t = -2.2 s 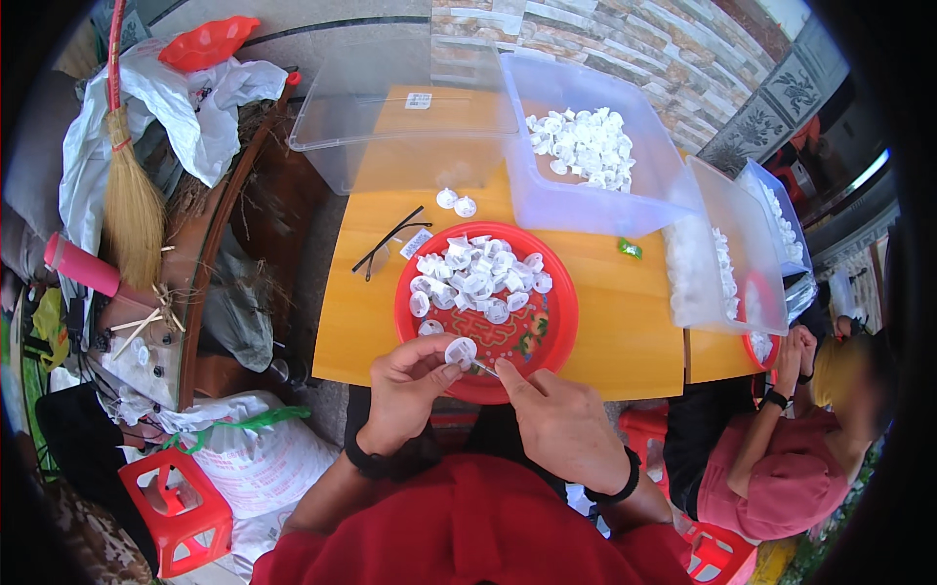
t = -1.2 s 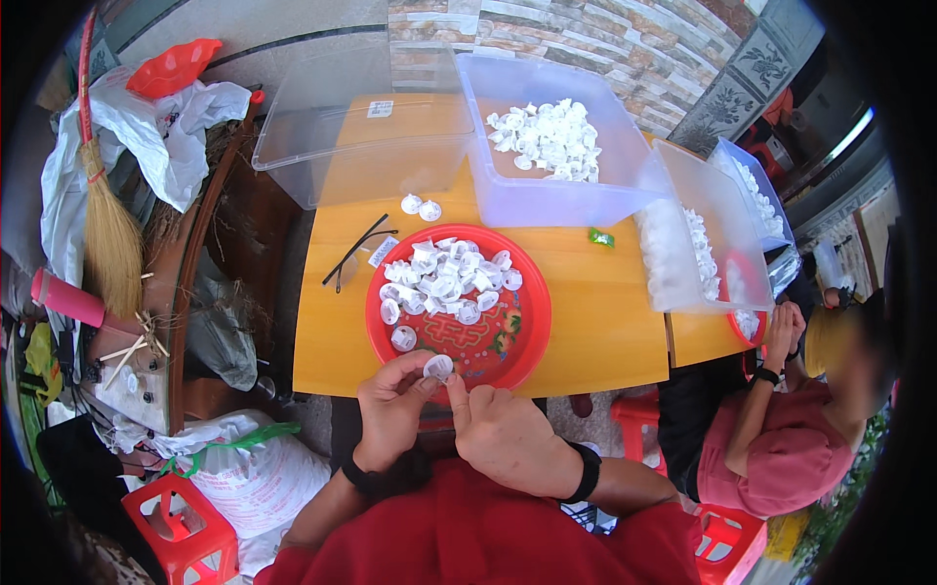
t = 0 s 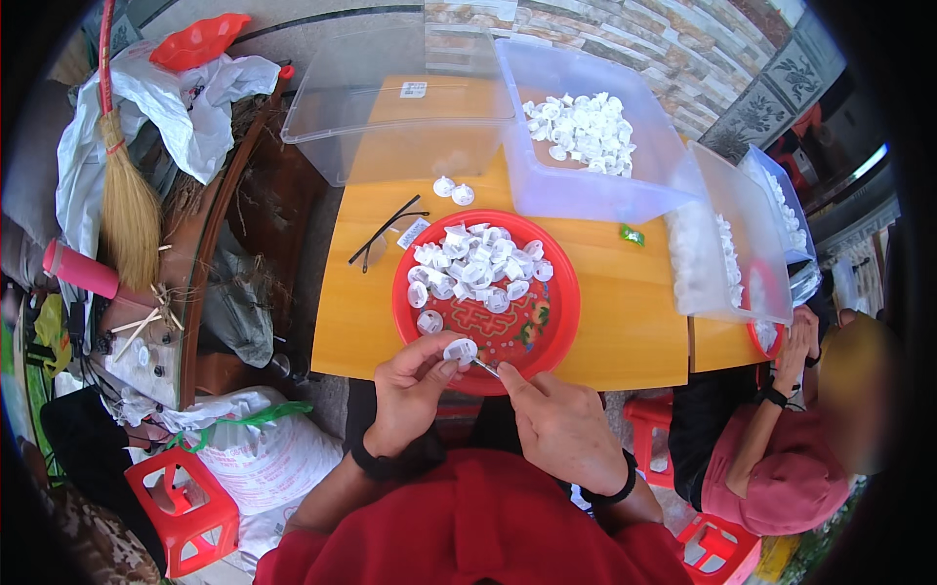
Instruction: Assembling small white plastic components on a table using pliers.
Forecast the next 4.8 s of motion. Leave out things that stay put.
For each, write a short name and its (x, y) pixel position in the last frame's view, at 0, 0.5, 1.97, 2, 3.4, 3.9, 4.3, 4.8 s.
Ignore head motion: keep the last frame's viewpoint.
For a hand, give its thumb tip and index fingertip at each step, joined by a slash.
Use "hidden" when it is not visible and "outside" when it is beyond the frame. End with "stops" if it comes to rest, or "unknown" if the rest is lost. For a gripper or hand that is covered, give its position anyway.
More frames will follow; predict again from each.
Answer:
small purple-handled screwdriver: (490, 370) (485, 376) (486, 354) (485, 353) (422, 322) (429, 314) (468, 342) (499, 354)
small white plastic cap: (460, 352) (470, 366) (464, 373) (464, 374) hidden hidden hidden hidden
small white plastic cap: (430, 322) (430, 322) (430, 322) (430, 322) (428, 328) (443, 334) (468, 389) (468, 372)
left hand: (455, 364)/(459, 341) (465, 376)/(472, 353) (456, 387)/(455, 355) (457, 389)/(457, 357) (404, 356)/(408, 345) (410, 358)/(410, 344) (464, 392)/(465, 362) (456, 366)/(464, 353)
right hand: (525, 412)/(510, 369) (517, 418)/(502, 371) (484, 380)/(488, 370) (483, 380)/(487, 371) (439, 333)/(440, 317) (444, 330)/(456, 323) (467, 373)/(474, 373) (485, 381)/(483, 367)

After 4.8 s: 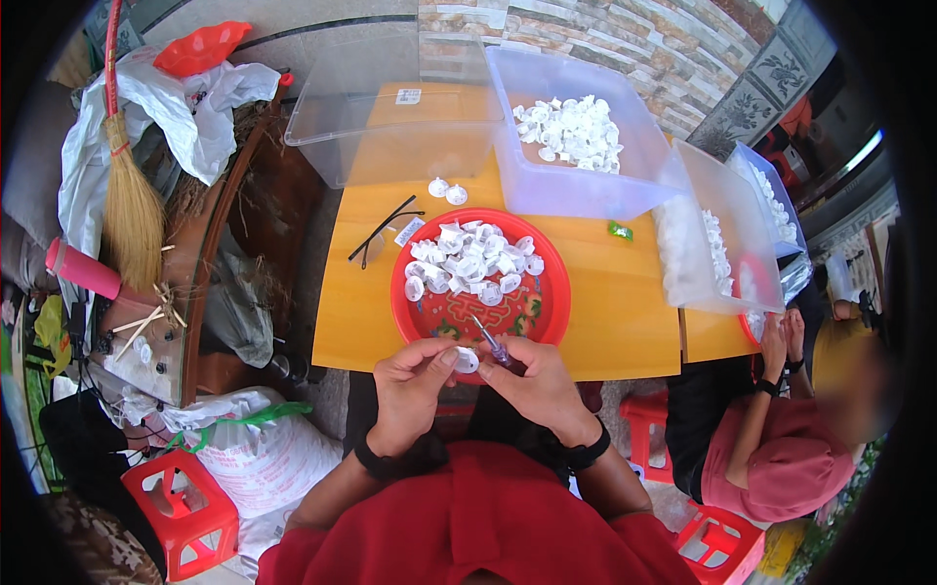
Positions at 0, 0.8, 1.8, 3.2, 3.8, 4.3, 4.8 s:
small purple-handled screwdriver: (493, 344) (510, 329) (500, 378) stops
small white plastic cap: (464, 360) (483, 359) (460, 358) stops
left hand: (453, 355)/(460, 343) (472, 367)/(477, 346) (456, 366)/(460, 341) stops
right hand: (481, 370)/(479, 357) (493, 362)/(497, 358) (514, 397)/(512, 370) (513, 400)/(485, 350) (515, 398)/(506, 369) stops

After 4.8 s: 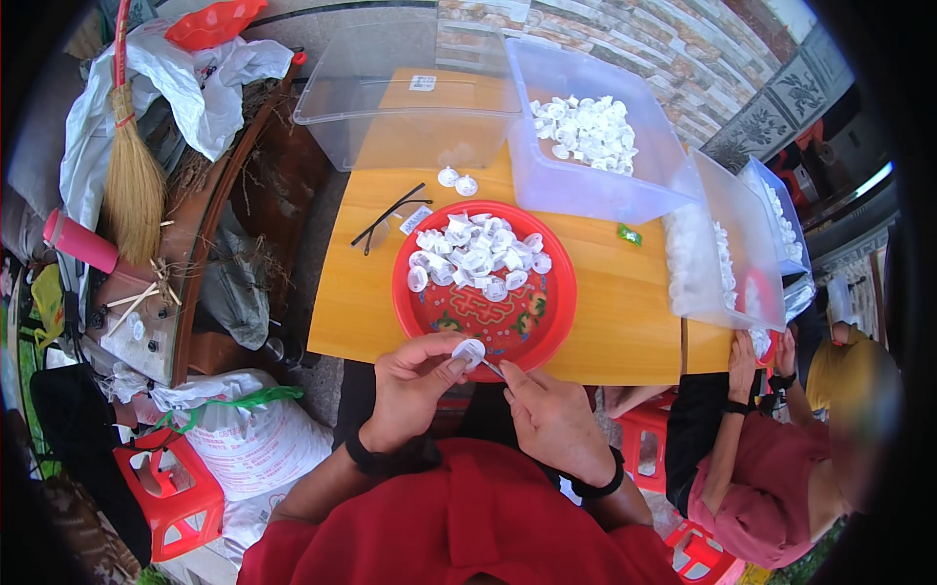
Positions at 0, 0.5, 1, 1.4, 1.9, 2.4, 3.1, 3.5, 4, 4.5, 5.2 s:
small purple-handled screwdriver: (496, 370) (487, 368) (482, 365) (488, 365) (490, 362) (490, 353) (474, 354) (476, 366) (492, 353) (481, 361) (478, 364)
small white plastic cap: (468, 352) (461, 352) (458, 353) (463, 351) (468, 353) (456, 333) (460, 332) (474, 350) (464, 339) (462, 344) (459, 351)
left hand: (461, 362)/(467, 340) (455, 364)/(459, 341) (453, 359)/(460, 341) (453, 358)/(459, 339) (460, 360)/(465, 343) (455, 344)/(456, 319) (461, 350)/(460, 327) (470, 357)/(474, 346) (459, 356)/(461, 330) unknown
right hand: (512, 398)/(508, 366) (506, 401)/(501, 367) (509, 398)/(500, 363) (511, 396)/(506, 365) (517, 403)/(509, 358) (503, 380)/(500, 354) (494, 399)/(494, 353) (499, 403)/(488, 362) (527, 389)/(513, 348) (525, 395)/(504, 349) (512, 392)/(494, 354)

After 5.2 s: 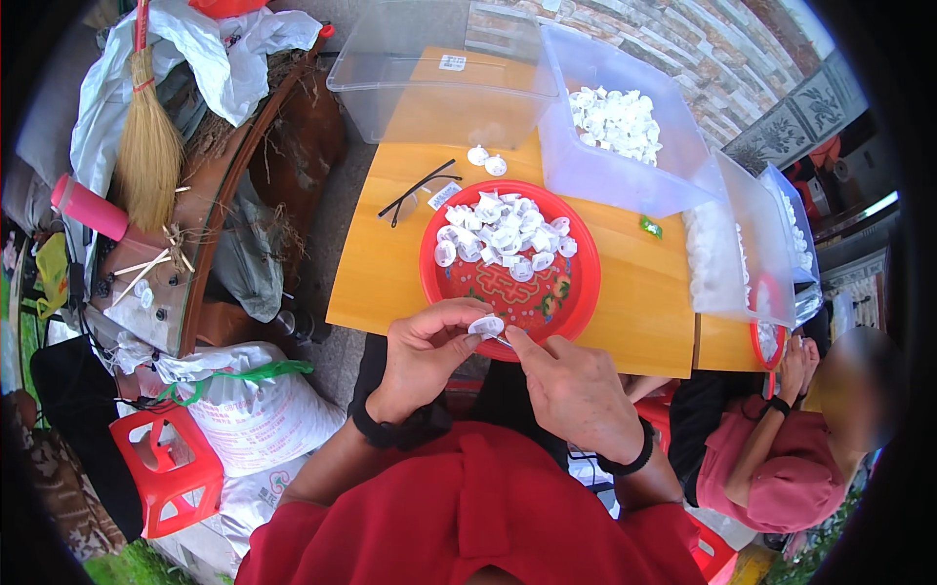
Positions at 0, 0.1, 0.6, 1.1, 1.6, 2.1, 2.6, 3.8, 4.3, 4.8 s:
small white plastic cap: (486, 328) (487, 329) (487, 330) (488, 334) (487, 337) (488, 338) (482, 331) (484, 333) (468, 314) (482, 320)
left hand: (480, 341)/(489, 317) (481, 341)/(490, 319) (481, 343)/(491, 320) (480, 346)/(492, 324) (478, 349)/(492, 328) (481, 349)/(492, 329) (474, 343)/(482, 323) (478, 344)/(484, 319) (466, 329)/(468, 303) (477, 334)/(479, 309)

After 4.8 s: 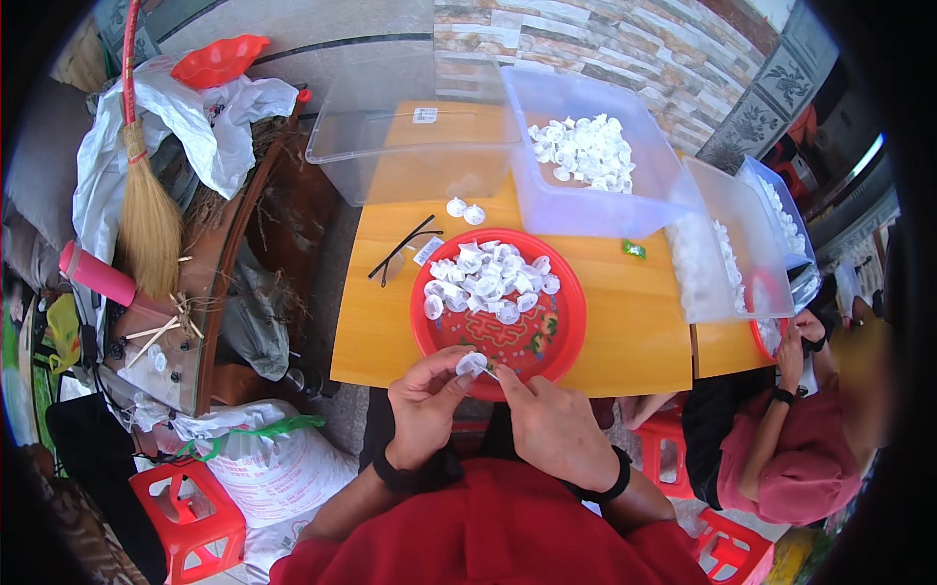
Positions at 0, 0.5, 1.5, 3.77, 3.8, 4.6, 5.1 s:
small purple-handled screwdriver: (492, 374) (479, 377) (500, 384) (490, 380) (488, 381) (503, 356) (523, 345)
small white plastic cap: (471, 364) (450, 367) (469, 367) (473, 367) (474, 368) (479, 369) (511, 367)
left hand: (469, 378)/(468, 355) (446, 379)/(446, 358) (468, 379)/(465, 353) (467, 377)/(472, 357) (468, 377)/(472, 357) (471, 382)/(469, 353) (476, 387)/(469, 350)
right hand: (522, 410)/(511, 367) (502, 391)/(482, 364) (520, 409)/(512, 377) (517, 415)/(510, 375) (518, 416)/(509, 376) (499, 382)/(501, 371) (528, 358)/(531, 356)

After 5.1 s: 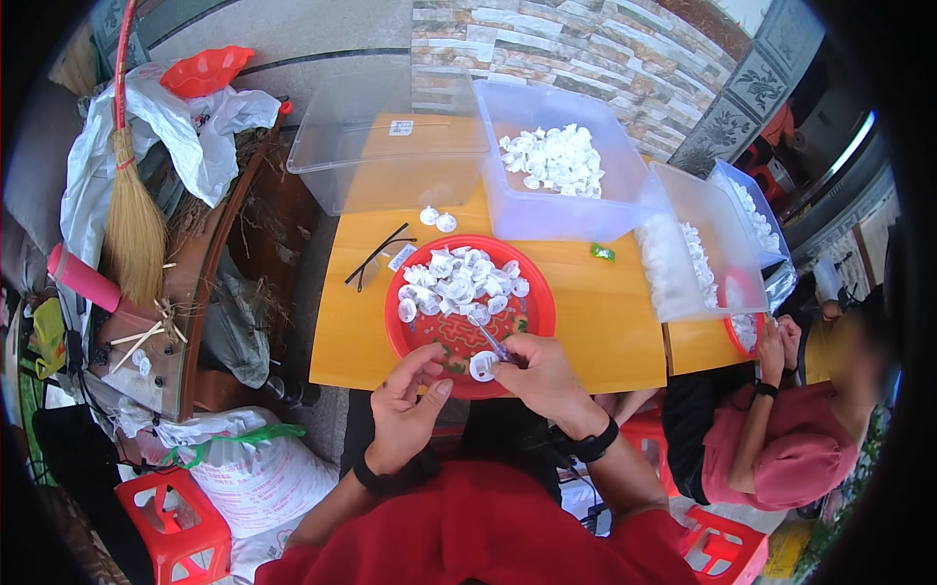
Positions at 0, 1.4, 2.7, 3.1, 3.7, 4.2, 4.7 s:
small purple-handled screwdriver: (495, 344) (567, 335) (583, 348) (585, 332) (485, 279) (465, 310) (463, 310)
small white plastic cap: (407, 310) (409, 328) (499, 330) (496, 326) (465, 312) (459, 345) (449, 332)
left hand: (451, 385)/(443, 350) (398, 333)/(400, 324) (489, 329)/(500, 319) (501, 338)/(501, 305) (449, 315)/(469, 297) (443, 344)/(462, 326) (433, 339)/(441, 315)
right hand: (501, 356)/(504, 355) (562, 346)/(561, 340) (572, 355)/(576, 348) (578, 349)/(577, 341) (481, 307)/(479, 288) (467, 329)/(468, 318) (463, 333)/(460, 315)

